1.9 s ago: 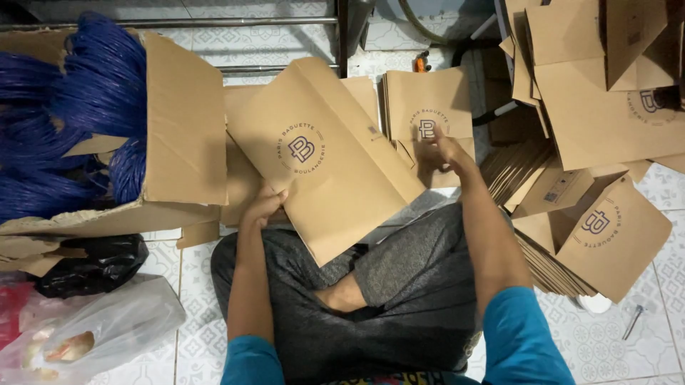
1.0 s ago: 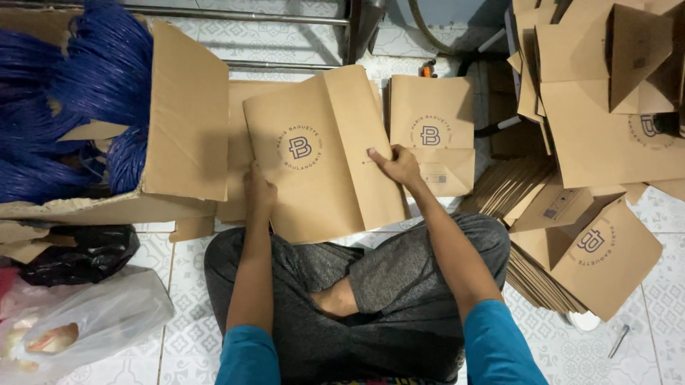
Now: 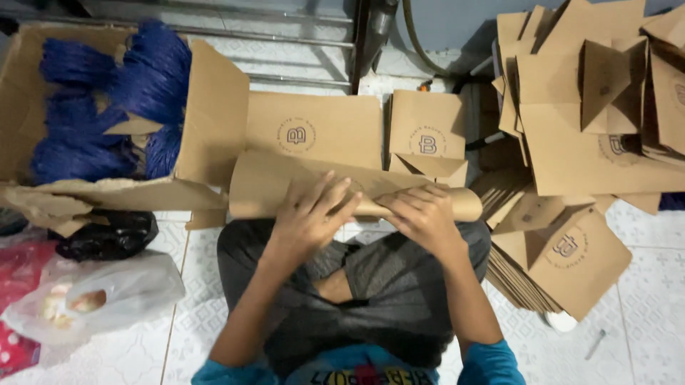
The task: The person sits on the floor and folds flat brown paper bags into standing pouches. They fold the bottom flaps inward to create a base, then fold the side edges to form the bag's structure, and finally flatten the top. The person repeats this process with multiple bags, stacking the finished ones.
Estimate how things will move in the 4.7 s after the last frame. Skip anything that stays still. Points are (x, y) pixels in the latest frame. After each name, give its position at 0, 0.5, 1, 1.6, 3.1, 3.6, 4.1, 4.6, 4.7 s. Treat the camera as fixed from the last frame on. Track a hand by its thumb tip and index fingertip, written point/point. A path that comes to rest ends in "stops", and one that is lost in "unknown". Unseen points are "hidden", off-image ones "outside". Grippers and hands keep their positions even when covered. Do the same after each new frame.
brown paper bag with logo: (353, 190) (349, 219) (333, 214) (346, 205) (381, 164) (346, 157) (358, 126) (359, 124) (361, 121)
left hand: (353, 218)/(362, 198) (350, 236)/(344, 234) (332, 227)/(334, 225) (274, 201)/(275, 200) (306, 193)/(308, 199) (306, 201)/(314, 199) (313, 174)/(306, 150) (326, 172)/(309, 144) (322, 166)/(299, 134)
right hand: (379, 209)/(387, 208) (362, 235)/(362, 231) (404, 230)/(403, 230) (464, 206)/(457, 204) (442, 162)/(444, 146) (437, 165)/(411, 173) (388, 165)/(407, 144) (379, 178)/(394, 128) (381, 184)/(396, 132)

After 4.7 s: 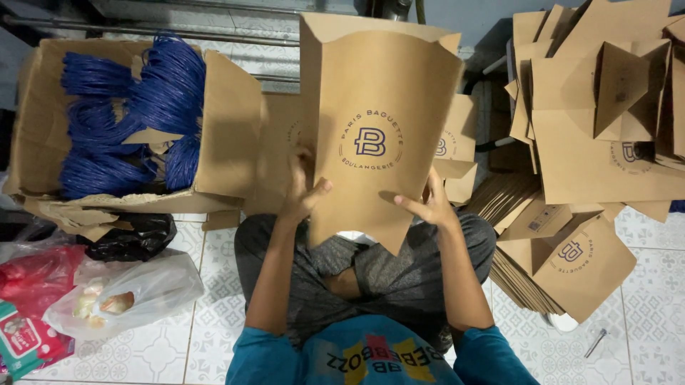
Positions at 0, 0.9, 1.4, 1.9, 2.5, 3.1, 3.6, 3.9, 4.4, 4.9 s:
brown paper bag with logo: (372, 137) (372, 145) (377, 161) (379, 147) (371, 149) (344, 138) (381, 151) (389, 167) (366, 151) (361, 157)
left hand: (334, 182)/(311, 149) (333, 148)/(319, 121) (319, 145)/(321, 156) (335, 165)/(325, 147) (343, 170)/(314, 141) (323, 158)/(305, 135) (354, 151)/(352, 113) (363, 158)/(375, 133) (351, 145)/(361, 113) (375, 186)/(364, 147)
right hand: (391, 198)/(407, 148) (406, 190)/(418, 146) (429, 130)/(446, 129) (417, 156)/(421, 147) (387, 175)/(401, 163) (425, 214)/(410, 169) (425, 181)/(432, 172) (441, 146)/(443, 154) (428, 166)/(436, 155) (397, 147)/(397, 122)

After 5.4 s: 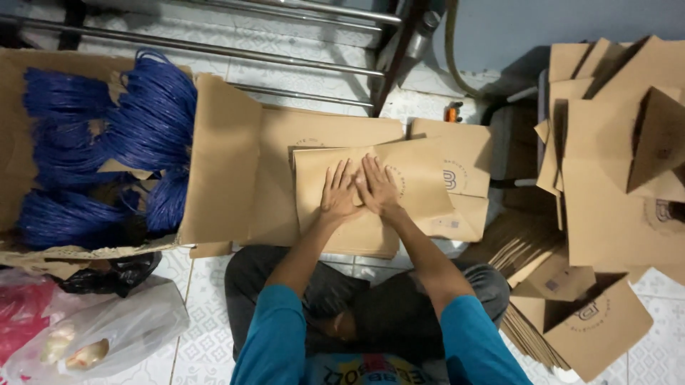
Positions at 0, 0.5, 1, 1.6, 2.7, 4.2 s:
brown paper bag with logo: (371, 184) (367, 186) (370, 187) (369, 190) (380, 178) (388, 264)
left hand: (374, 204)/(361, 169) (301, 180)/(282, 157) (301, 188)/(305, 168) (337, 218)/(328, 177) (320, 192)/(285, 173) (380, 293)/(390, 272)
right hand: (355, 180)/(362, 159) (377, 164)/(401, 149) (339, 182)/(342, 161) (356, 194)/(369, 167) (449, 162)/(459, 151) (414, 281)/(428, 273)

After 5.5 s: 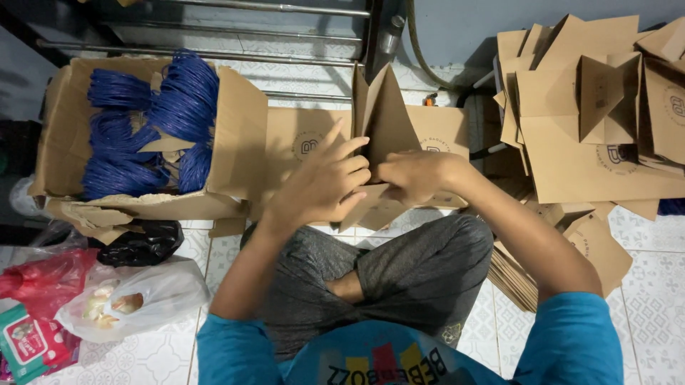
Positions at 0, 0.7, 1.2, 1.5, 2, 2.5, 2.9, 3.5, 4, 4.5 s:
brown paper bag with logo: (380, 150) (383, 153) (381, 158) (373, 152) (368, 142) (367, 139) (372, 139) (388, 143) (381, 138) (385, 137)
left hand: (367, 194)/(364, 179) (343, 176)/(352, 158) (336, 168)/(326, 161) (330, 168)/(330, 156) (368, 199)/(366, 184) (371, 199)/(367, 187) (390, 204)/(374, 186) (410, 220)/(386, 181) (415, 210)/(400, 189) (411, 206)/(401, 187)
right hand: (388, 198)/(387, 194) (426, 192)/(426, 181) (419, 190)/(423, 166) (410, 179)/(419, 147) (396, 195)/(397, 187) (392, 192)/(392, 183) (403, 176)/(405, 137) (425, 188)/(420, 148) (418, 175)/(400, 144) (418, 174)/(399, 150)

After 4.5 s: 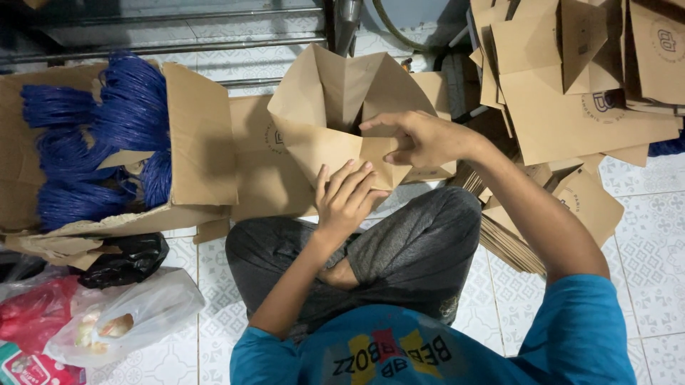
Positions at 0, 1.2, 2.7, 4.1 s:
brown paper bag with logo: (351, 123) (360, 121) (376, 121) (351, 114)
left hand: (388, 192)/(376, 174) (400, 210)/(350, 160) (366, 178)/(367, 169) (369, 172)/(365, 167)
right hand: (391, 159)/(368, 135) (372, 179)/(377, 166) (390, 160)/(380, 139) (389, 169)/(392, 161)

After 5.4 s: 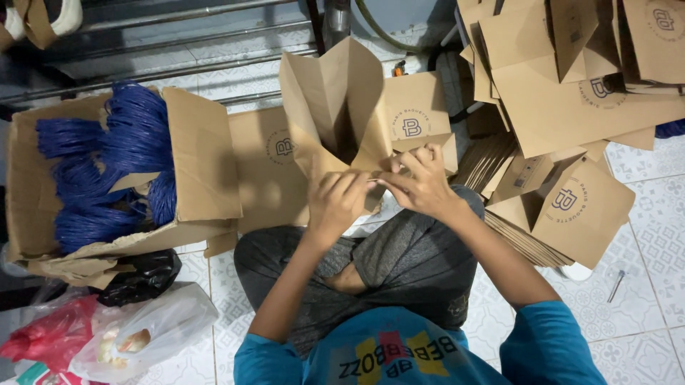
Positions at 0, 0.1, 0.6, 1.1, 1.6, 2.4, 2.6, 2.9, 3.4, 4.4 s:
brown paper bag with logo: (340, 123) (339, 122) (348, 124) (357, 123) (352, 132) (336, 140) (343, 146) (353, 148) (343, 142) (326, 132)
left hand: (371, 181)/(369, 175) (375, 179)/(372, 178) (351, 188)/(342, 175) (348, 183)/(351, 174) (331, 178)/(327, 131) (308, 176)/(309, 167) (334, 200)/(322, 165) (337, 192)/(326, 172) (327, 179)/(334, 161) (324, 171)/(325, 159)
right hand: (380, 179)/(384, 177) (379, 179)/(383, 177) (396, 167)/(399, 166) (362, 184)/(362, 182) (373, 200)/(368, 196) (335, 197)/(330, 150) (338, 179)/(343, 172) (353, 183)/(333, 174) (343, 184)/(327, 153) (338, 178)/(338, 166)

